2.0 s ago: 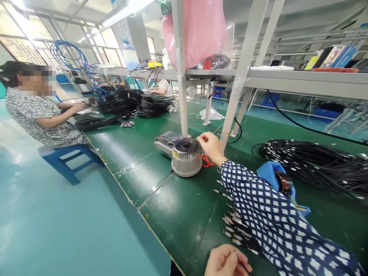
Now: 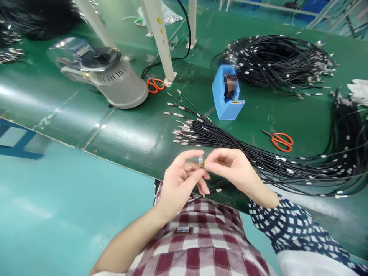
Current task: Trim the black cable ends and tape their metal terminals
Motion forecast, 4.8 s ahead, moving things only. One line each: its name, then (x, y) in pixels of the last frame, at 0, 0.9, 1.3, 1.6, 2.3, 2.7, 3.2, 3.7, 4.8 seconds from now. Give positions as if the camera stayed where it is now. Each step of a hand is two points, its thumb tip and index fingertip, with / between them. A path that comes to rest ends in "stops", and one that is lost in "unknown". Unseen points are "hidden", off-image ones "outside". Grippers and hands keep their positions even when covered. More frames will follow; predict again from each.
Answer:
small piece of amber tape: (203, 165) (203, 166) (203, 166) (202, 166) (202, 163) (200, 161) (200, 160) stops
left hand: (207, 167)/(201, 153) (208, 168)/(203, 154) (208, 169)/(204, 155) (206, 167)/(203, 158) (200, 162)/(198, 161) (200, 158)/(197, 160) (204, 162)/(198, 163) (205, 161)/(201, 165) (207, 164)/(201, 165)

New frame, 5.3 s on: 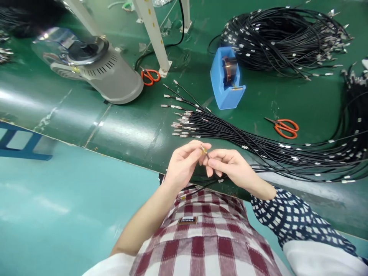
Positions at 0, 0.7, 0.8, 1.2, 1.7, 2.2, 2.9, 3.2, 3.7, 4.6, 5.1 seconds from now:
black cable with metal terminal: (204, 151) (204, 157) (204, 156) (202, 154) (200, 153) (199, 152) (196, 158) (198, 157) (197, 154) stops
small piece of amber tape: (204, 151) (204, 157) (204, 156) (202, 154) hidden hidden hidden hidden (197, 155) (196, 154) hidden
left hand: (205, 148)/(207, 148) (204, 157)/(205, 153) (203, 158)/(204, 153) (201, 156)/(204, 152) (199, 153)/(202, 153) (200, 148)/(196, 153) (196, 155)/(201, 159) (201, 154)/(199, 159) (190, 151)/(196, 148) (199, 154)/(203, 153) (198, 154)/(201, 158)
right hand: (206, 161)/(205, 166) (200, 164)/(205, 173) (199, 165)/(205, 174) (201, 160)/(203, 170) (199, 158)/(205, 167) (196, 157)/(202, 167) (193, 164)/(196, 174) (195, 166)/(195, 174) (195, 165)/(199, 168) (195, 163)/(197, 167) (194, 164)/(200, 170)

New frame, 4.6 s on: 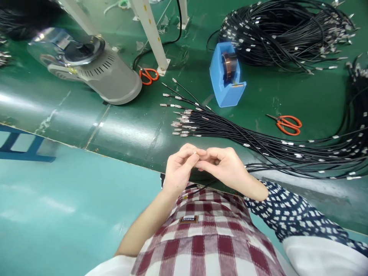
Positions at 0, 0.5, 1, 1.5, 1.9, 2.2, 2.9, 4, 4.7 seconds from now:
black cable with metal terminal: (197, 154) (197, 155) (199, 157) (196, 157) (193, 158) (179, 166) (195, 181) (171, 170) (171, 170)
black cable with metal terminal: hidden hidden hidden hidden hidden (184, 135) (184, 138) (214, 145) (262, 179)
orange-handled scissors: (286, 123) (286, 123) (286, 123) (286, 123) (286, 123) (286, 123) (286, 123) (288, 126) (315, 156)
small piece of amber tape: (197, 154) hidden hidden hidden hidden (180, 166) hidden (173, 170) (173, 170)
left hand: (200, 153)/(204, 153) (199, 154)/(202, 158) (201, 152)/(200, 160) (195, 153)/(200, 152) (193, 155)/(193, 158) (179, 156)/(177, 163) (193, 172)/(194, 177) (217, 152)/(220, 149) (249, 179)/(253, 183)
right hand: (196, 163)/(199, 167) (195, 163)/(201, 170) (194, 164)/(201, 170) (194, 161)/(200, 166) (191, 165)/(194, 167) (212, 136)/(212, 134) (208, 134)/(209, 135) (298, 129)/(295, 126) (294, 163)/(295, 164)

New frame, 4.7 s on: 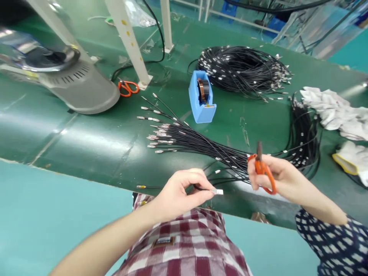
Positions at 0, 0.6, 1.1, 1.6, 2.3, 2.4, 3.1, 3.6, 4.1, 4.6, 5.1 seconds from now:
black cable with metal terminal: (219, 192) (220, 198) (220, 199) (218, 204) (215, 203) stops
orange-handled scissors: (262, 169) (256, 203) (254, 204) (251, 204) (247, 206) (245, 205) stops
left hand: (213, 192)/(216, 196) (213, 194)/(219, 197) (211, 197)/(218, 199) (208, 200)/(217, 203) (206, 200)/(215, 203) (204, 201)/(214, 202) stops
right hand: (248, 175)/(251, 175) (247, 198)/(262, 203) (248, 198)/(264, 205) (245, 198)/(261, 205) (242, 202)/(258, 207) (239, 203)/(256, 207) (240, 205)/(253, 207) (241, 200)/(253, 207) (240, 200)/(253, 207) (244, 202)/(260, 210) (242, 198)/(256, 206)

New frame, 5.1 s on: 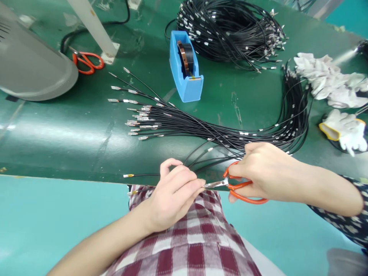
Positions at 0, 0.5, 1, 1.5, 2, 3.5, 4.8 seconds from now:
black cable with metal terminal: (206, 186) (206, 186) (195, 155) (197, 159) (198, 163) (200, 170) (152, 147)
orange-handled scissors: (237, 183) (237, 184) (235, 157) (225, 160) (224, 163) (228, 171) hidden
left hand: (199, 184)/(205, 185) (198, 184)/(204, 185) (187, 156)/(194, 156) (193, 160)/(198, 164) (195, 164)/(198, 167) (197, 171)/(201, 174) (161, 150)/(165, 142)
right hand: (236, 175)/(250, 181) (232, 179)/(248, 184) (220, 166)/(234, 165) (215, 167)/(231, 160) (215, 169)/(235, 164) (225, 171)/(242, 171) unknown

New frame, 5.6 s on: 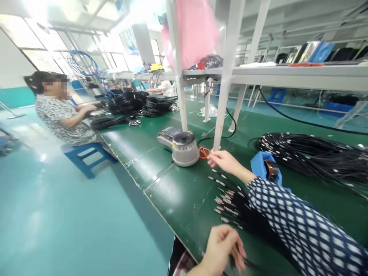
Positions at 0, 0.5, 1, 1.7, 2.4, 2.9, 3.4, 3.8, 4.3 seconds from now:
black cable with metal terminal: (237, 249) (236, 244) (235, 239) (249, 247) (256, 256) (259, 261) stops
small piece of amber tape: hidden hidden (206, 151) (272, 264) (275, 268) (266, 269) (265, 269) stops

